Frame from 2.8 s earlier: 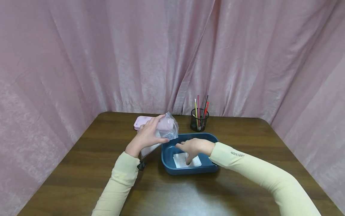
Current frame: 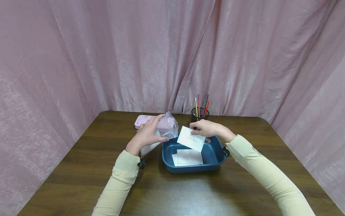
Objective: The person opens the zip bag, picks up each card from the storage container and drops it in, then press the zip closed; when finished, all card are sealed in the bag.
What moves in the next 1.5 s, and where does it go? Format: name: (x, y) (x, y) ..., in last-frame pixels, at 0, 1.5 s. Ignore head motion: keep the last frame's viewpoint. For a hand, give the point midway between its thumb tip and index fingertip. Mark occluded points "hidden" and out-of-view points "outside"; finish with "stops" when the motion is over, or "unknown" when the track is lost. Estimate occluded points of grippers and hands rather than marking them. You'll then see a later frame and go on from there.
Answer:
white card with drawing: (191, 139) (184, 130)
left hand: (165, 127) (173, 128)
right hand: (190, 134) (189, 122)

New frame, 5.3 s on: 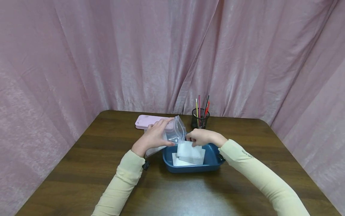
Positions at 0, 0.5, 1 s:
white paper card: (190, 150) (190, 143) (193, 136)
right hand: (189, 145) (191, 138) (193, 131)

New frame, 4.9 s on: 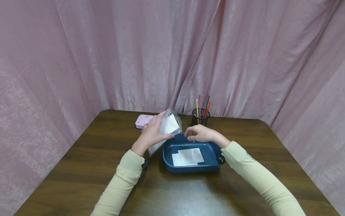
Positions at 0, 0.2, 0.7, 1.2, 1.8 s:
left hand: (168, 123) (168, 124) (170, 128) stops
right hand: (185, 137) (184, 146) (179, 155) (182, 153) (183, 148)

